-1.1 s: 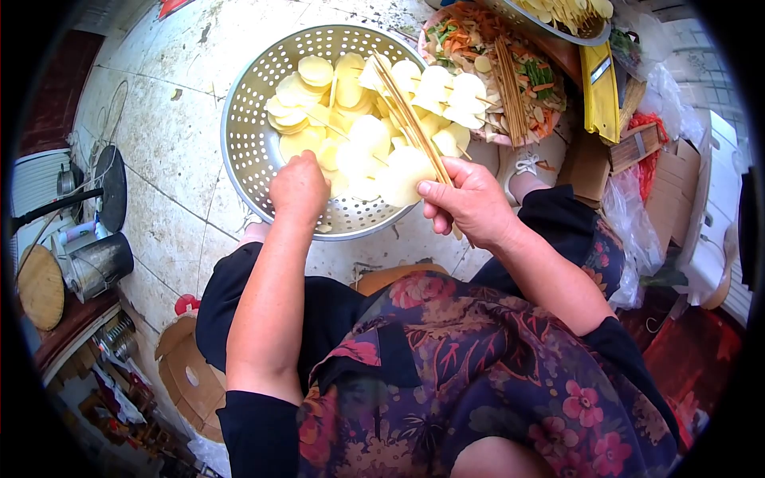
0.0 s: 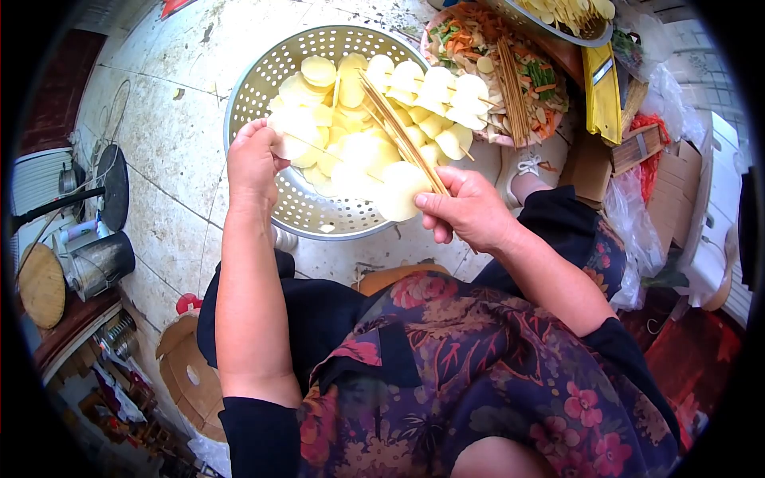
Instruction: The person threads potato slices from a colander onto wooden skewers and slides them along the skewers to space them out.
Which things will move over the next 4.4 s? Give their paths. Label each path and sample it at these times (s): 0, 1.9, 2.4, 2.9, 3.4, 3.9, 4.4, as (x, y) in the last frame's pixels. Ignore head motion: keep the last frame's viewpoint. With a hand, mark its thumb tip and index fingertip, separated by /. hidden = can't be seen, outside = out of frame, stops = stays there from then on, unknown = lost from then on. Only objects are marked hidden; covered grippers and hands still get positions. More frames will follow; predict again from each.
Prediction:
bundle of wooden skewers: (408, 143) hidden hidden (433, 118) (444, 110) (442, 111) (440, 115)
wooden skewer with potato slices: (354, 167) hidden hidden (370, 129) (384, 119) (380, 121) (376, 127)
round potato slice: (290, 134) (290, 127) (334, 133) (345, 109) (358, 96) (353, 100) (350, 107)
left hand: (277, 136)/(280, 126) (267, 115)/(273, 106) (316, 119)/(325, 117) (301, 114)/(307, 117) (328, 179)/(310, 170) (320, 177)/(313, 175) (308, 160)/(308, 162)

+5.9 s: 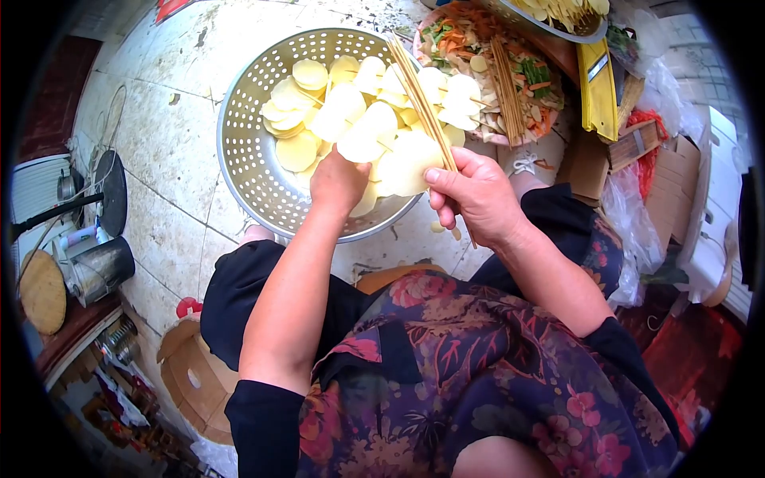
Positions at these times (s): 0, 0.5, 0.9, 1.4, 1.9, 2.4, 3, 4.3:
bundle of wooden skewers: (428, 115) (426, 113) (416, 136) (393, 136) (365, 159) (330, 188) (382, 207) (470, 73)
wooden skewer with potato slices: (365, 129) (363, 130) (358, 152) (330, 166) (312, 188) (279, 215) (322, 223) (412, 82)
round potato slice: (338, 111) (336, 113) (328, 138) (295, 155) (278, 177) (258, 200) (300, 209) (393, 72)
round potato slice: hidden hidden (288, 125) (235, 139) (239, 155) (232, 184) (268, 188) (368, 65)
left hand: (372, 161)/(347, 145) (367, 157)/(353, 144) (284, 129)/(285, 121) (220, 139)/(225, 123) (218, 153)/(226, 133) (213, 183)/(222, 172) (291, 209)/(267, 170) (390, 151)/(378, 150)
right hand: (428, 170)/(424, 173) (427, 171)/(420, 172) (425, 190)/(422, 192) (410, 201)/(411, 203) (388, 229)/(390, 229) (352, 260)/(349, 253) (388, 273)/(381, 265) (469, 102)/(470, 106)

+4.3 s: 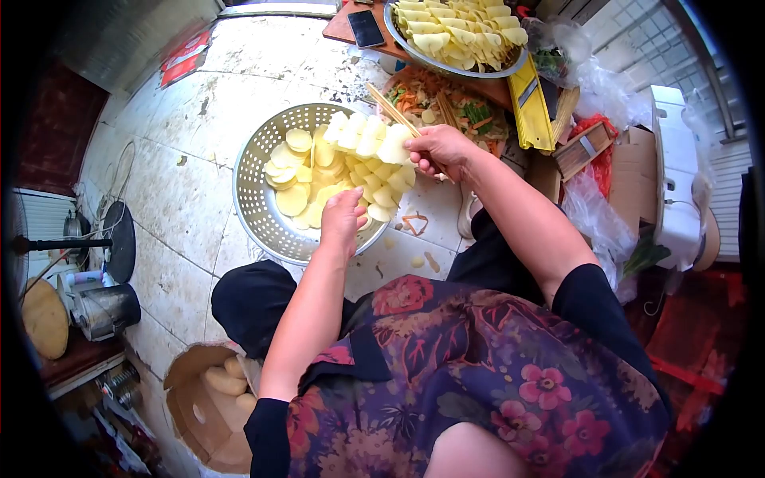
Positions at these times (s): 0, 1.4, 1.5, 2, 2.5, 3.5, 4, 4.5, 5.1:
bundle of wooden skewers: (404, 123) (367, 114) (370, 118) (371, 139) (366, 149) (488, 41) (512, 45) (504, 47) (353, 142)
wooden skewer with potato slices: (366, 136) (365, 130) (366, 137) (370, 151) (372, 151) (490, 9) (513, 10) (512, 11) hidden
bunch of potato skewers: (378, 170) (378, 161) (378, 165) (367, 164) (364, 163) (480, 16) (507, 14) (508, 14) hidden
left hand: (358, 188)/(352, 192) (381, 171)/(374, 167) (380, 173)/(372, 168) (343, 159)/(369, 152) (370, 175)/(372, 168) (468, 22)/(467, 21) (496, 9)/(493, 15) (480, 15)/(466, 19) (282, 201)/(279, 195)
right hand: (406, 143)/(408, 146) (385, 130)/(395, 128) (388, 143)/(396, 137) (393, 164)/(400, 158) (392, 171)/(400, 167) (517, 90)/(508, 99) (544, 88)/(534, 96) (531, 90)/(522, 103) (380, 176)/(371, 176)

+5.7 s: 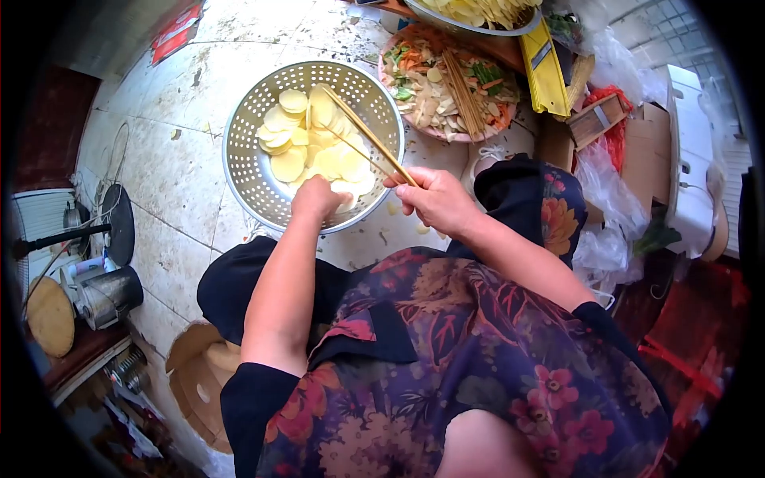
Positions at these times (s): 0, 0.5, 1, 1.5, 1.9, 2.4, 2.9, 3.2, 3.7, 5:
bundle of wooden skewers: (375, 142) (369, 156) (352, 171) (353, 169) (357, 165) (350, 167) (363, 154) (371, 150) (380, 140) (377, 143)
single wooden skewer: (359, 152) (354, 163) (332, 182) (334, 180) (338, 177) (333, 181) (340, 173) (333, 164) (340, 152) (335, 158)
round potato slice: hidden hidden (285, 155) (285, 148) (298, 153) (300, 157) (329, 163) (355, 182) (370, 179) (367, 184)
left hand: (348, 199)/(326, 194) (339, 200)/(323, 195) (276, 156)/(278, 144) (277, 151)/(273, 142) (286, 152)/(285, 143) (287, 148)/(286, 143) (317, 157)/(318, 153) (343, 170)/(344, 168) (289, 160)/(277, 159) (305, 190)/(301, 182)
right hand: (399, 189)/(387, 187) (395, 197)/(384, 196) (377, 212)/(370, 216) (376, 209)/(368, 213) (376, 206)/(368, 211) (371, 210)/(364, 213) (374, 194)/(369, 200) (371, 194)/(371, 194) (378, 183)/(378, 186) (377, 187)/(377, 190)

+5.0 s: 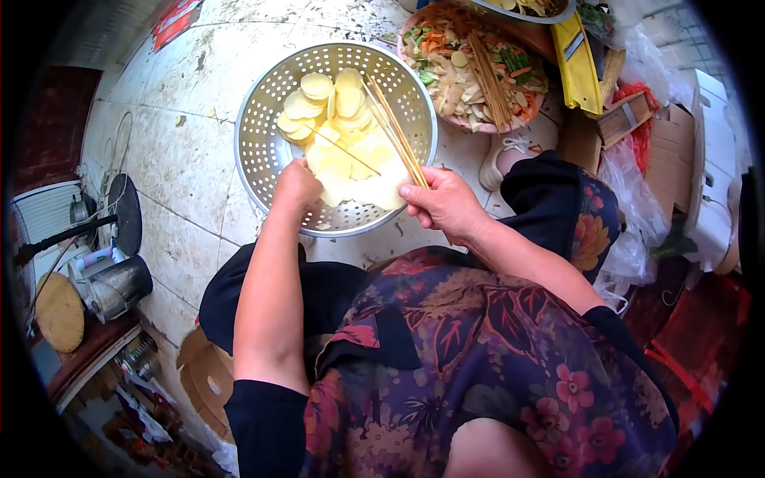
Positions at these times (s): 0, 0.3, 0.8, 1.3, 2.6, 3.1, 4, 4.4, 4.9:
bundle of wooden skewers: (400, 139) (389, 152) (389, 151) (386, 151) (401, 134) (399, 136) (386, 149) stops
single wooden skewer: (353, 155) (339, 172) (337, 174) (336, 173) (358, 149) (354, 152) (340, 170) stops
round potato slice: (388, 185) (385, 201) (385, 203) (384, 201) (395, 180) (392, 184) (384, 198) stops
round potato slice: hidden (285, 148) (262, 137) (282, 140) (366, 154) (364, 158) (353, 175) stops
round potato slice: hidden hidden hidden hidden hidden hidden (271, 134) (275, 136) (293, 136)
left hand: (318, 184)/(313, 174) (277, 151)/(276, 140) (250, 137)/(253, 129) (264, 135)/(265, 128) (331, 172)/(310, 165) (333, 170)/(312, 166) (261, 136)/(260, 128) (262, 135)/(260, 126) (276, 128)/(278, 127)

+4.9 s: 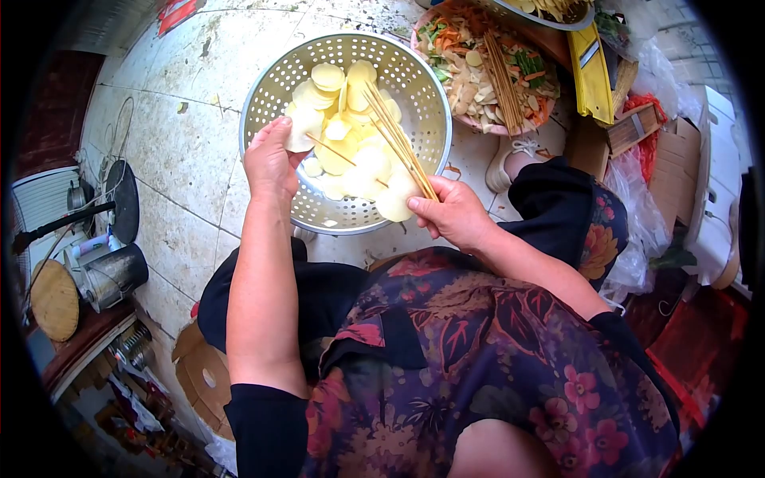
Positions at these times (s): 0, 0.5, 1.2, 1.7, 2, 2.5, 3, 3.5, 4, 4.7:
bundle of wooden skewers: (404, 147) (412, 137) (436, 126) (465, 115) (469, 123) (443, 171) (443, 200) (436, 198) (438, 189) (466, 164)
single wooden skewer: (356, 166) (367, 157) (386, 133) (410, 106) (419, 121) (382, 189) (377, 215) (376, 217) (387, 206) (409, 169)
round potato slice: (398, 197) (403, 187) (417, 166) (439, 149) (447, 161) (440, 225) (438, 250) (434, 250) (430, 237) (444, 206)
round potato slice: (367, 173) (376, 159) (393, 140) (417, 118) (424, 129) (407, 205) (407, 231) (402, 231) (400, 215) (420, 178)
round potato slice: (302, 128) (348, 140) (372, 116) (396, 94) (403, 105) (375, 186) (374, 215) (372, 215) (374, 199) (397, 157)
round potato slice: hidden hidden hidden hidden hidden (316, 150) (303, 175) (317, 178) (345, 176) (382, 135)
left hand: (285, 119)/(287, 117) (335, 127)/(338, 128) (339, 160)/(318, 155) (377, 148)/(354, 140) (390, 161)/(371, 155) (307, 147)/(302, 135) (290, 170)/(291, 156) (301, 169)/(305, 160) (333, 165)/(335, 165) (354, 187)/(335, 177)
right hand: (409, 201)/(405, 201) (412, 190)/(408, 191) (429, 171)/(423, 171) (452, 156)/(447, 157) (457, 169)/(451, 168) (451, 230)/(447, 227) (451, 255)/(442, 248) (446, 257)/(437, 249) (440, 242)/(437, 241) (457, 212)/(454, 214)

